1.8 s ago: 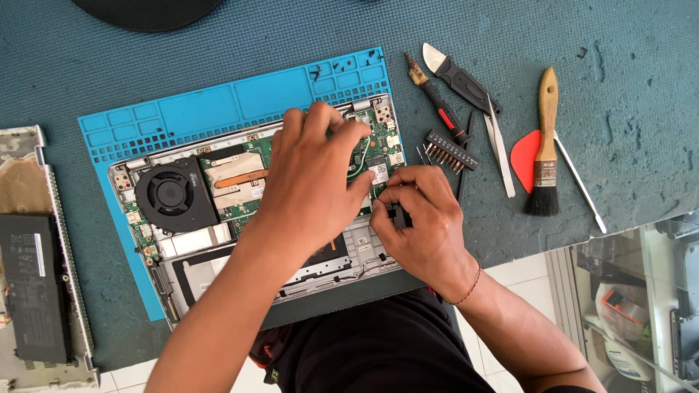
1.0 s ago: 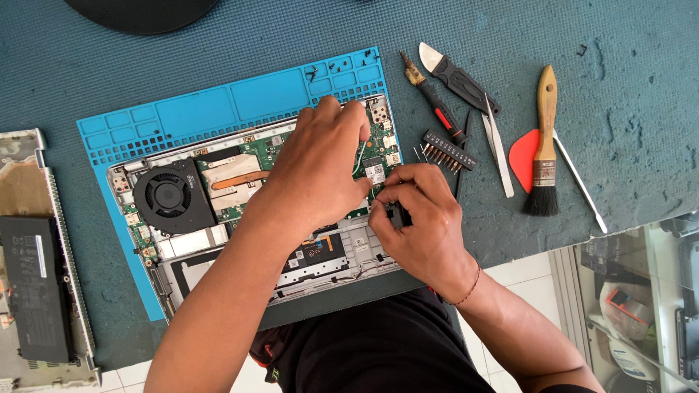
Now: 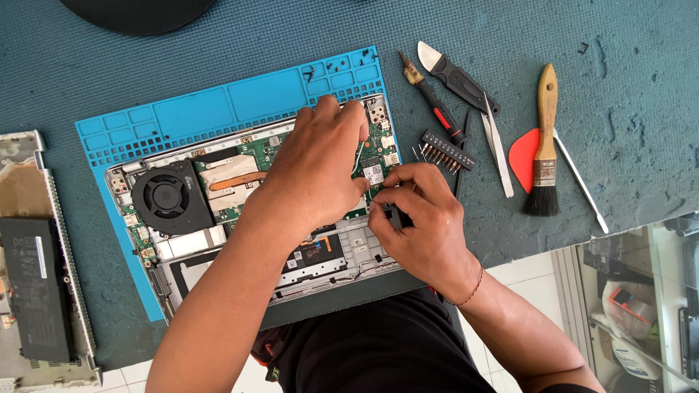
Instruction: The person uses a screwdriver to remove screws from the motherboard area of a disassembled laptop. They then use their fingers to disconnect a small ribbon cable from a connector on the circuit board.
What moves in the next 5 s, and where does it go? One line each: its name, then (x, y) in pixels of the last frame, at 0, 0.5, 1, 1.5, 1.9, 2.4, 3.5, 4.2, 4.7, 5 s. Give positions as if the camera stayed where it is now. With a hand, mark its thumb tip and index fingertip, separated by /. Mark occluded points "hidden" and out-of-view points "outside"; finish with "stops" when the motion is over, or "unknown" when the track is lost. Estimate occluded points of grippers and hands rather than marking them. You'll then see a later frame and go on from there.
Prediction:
left hand: (363, 188)/(357, 139) (362, 184)/(356, 135) (361, 185)/(359, 141) (365, 190)/(357, 150) stops

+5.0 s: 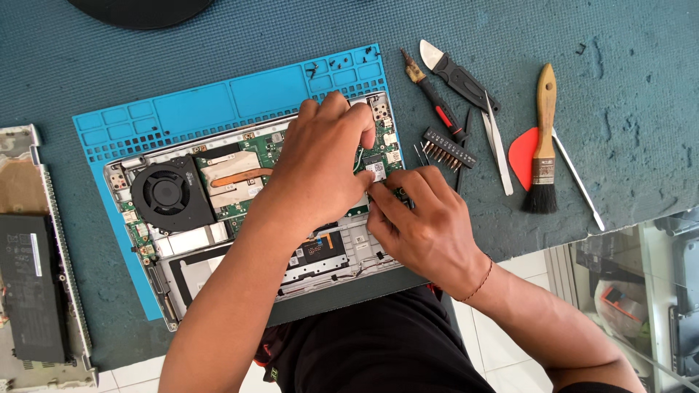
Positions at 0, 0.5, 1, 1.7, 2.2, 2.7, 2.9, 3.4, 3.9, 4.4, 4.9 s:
left hand: (367, 182)/(362, 148) (349, 191)/(347, 164) (356, 200)/(359, 182) (358, 198)/(346, 199) (357, 194)/(360, 191) (360, 190)/(355, 189) (370, 180)/(361, 158) (362, 177)/(362, 165) (350, 160)/(358, 167) (355, 167)/(364, 163) (355, 160)/(365, 166)

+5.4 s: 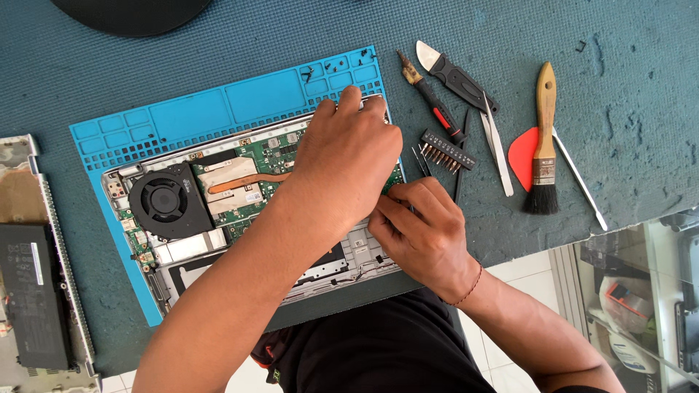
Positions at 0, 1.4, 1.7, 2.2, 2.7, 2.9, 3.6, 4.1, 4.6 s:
left hand: (362, 157)/(369, 165) (355, 171)/(364, 166) (353, 175)/(362, 170) (354, 169)/(364, 164) (361, 165)/(373, 163) (361, 160)/(372, 163) (355, 166)/(368, 167) (337, 176)/(351, 177) (352, 206)/(344, 190)

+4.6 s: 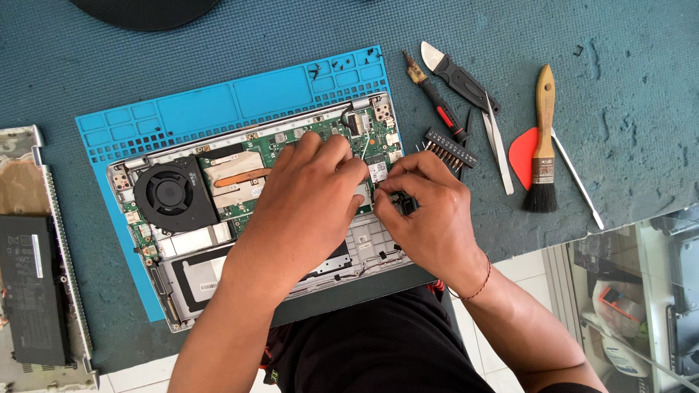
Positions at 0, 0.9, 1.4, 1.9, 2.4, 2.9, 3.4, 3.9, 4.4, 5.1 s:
left hand: (359, 200)/(352, 184) (368, 206)/(362, 186) (371, 182)/(361, 159) (373, 179)/(367, 154) (365, 175)/(367, 160) (360, 169)/(366, 161) (363, 170)/(368, 160) (362, 170)/(366, 157) (362, 174)/(367, 157) (366, 166)/(372, 157)

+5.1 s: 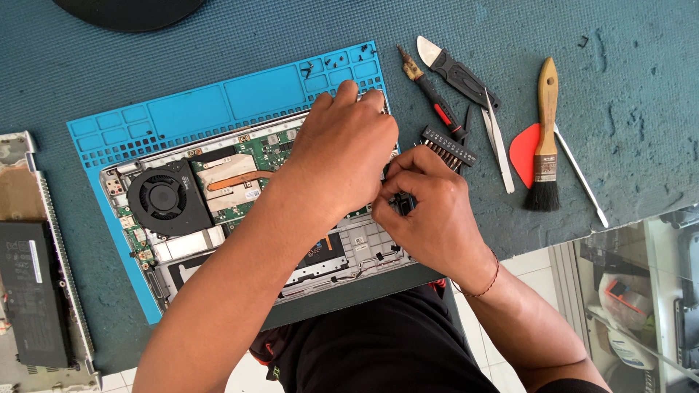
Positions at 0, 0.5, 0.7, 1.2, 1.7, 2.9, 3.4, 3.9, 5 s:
black cable with small white plug: hidden hidden hidden (397, 185) (392, 200) stops
left hand: (361, 166)/(367, 158) (358, 168)/(364, 155) (357, 169)/(364, 159) (328, 154)/(351, 164) (370, 224)/(369, 196) (399, 241)/(383, 218) (395, 233)/(379, 209) (387, 230)/(378, 207) (387, 230)/(379, 208)
right hand: (385, 196)/(383, 200) (382, 197)/(382, 200) (383, 196)/(383, 201) (400, 189)/(393, 177) (402, 202)/(399, 191) (396, 196)/(393, 198) (396, 196)/(393, 197) (393, 198)/(389, 199) (403, 202)/(397, 198)

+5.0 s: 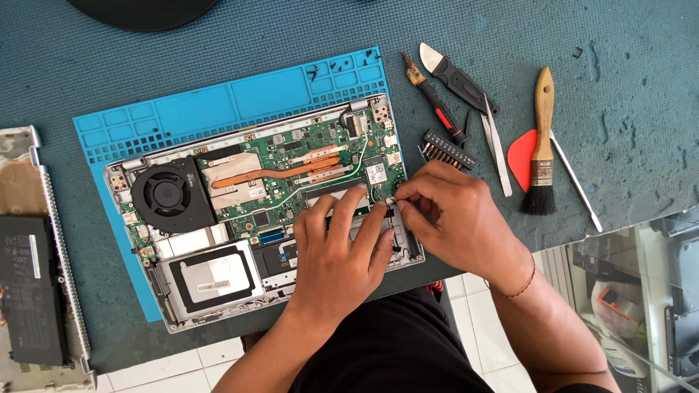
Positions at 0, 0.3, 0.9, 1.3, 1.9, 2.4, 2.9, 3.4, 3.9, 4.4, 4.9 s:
left hand: (388, 230)/(381, 208) (391, 225)/(385, 202) (392, 230)/(384, 204) (387, 225)/(382, 204) (387, 220)/(388, 200) (383, 220)/(383, 202) (377, 219)/(384, 203) (382, 230)/(377, 201) (394, 238)/(371, 205) (377, 178)/(356, 123) (381, 171)/(361, 121)
right hand: (405, 202)/(398, 198) (400, 202)/(397, 202) (393, 200)/(392, 199) (396, 206)/(392, 198) (410, 212)/(400, 208) (393, 239)/(393, 205) (394, 252)/(392, 207) (416, 218)/(409, 200) (401, 193)/(399, 168) (385, 152)/(366, 123) (394, 145)/(369, 129)

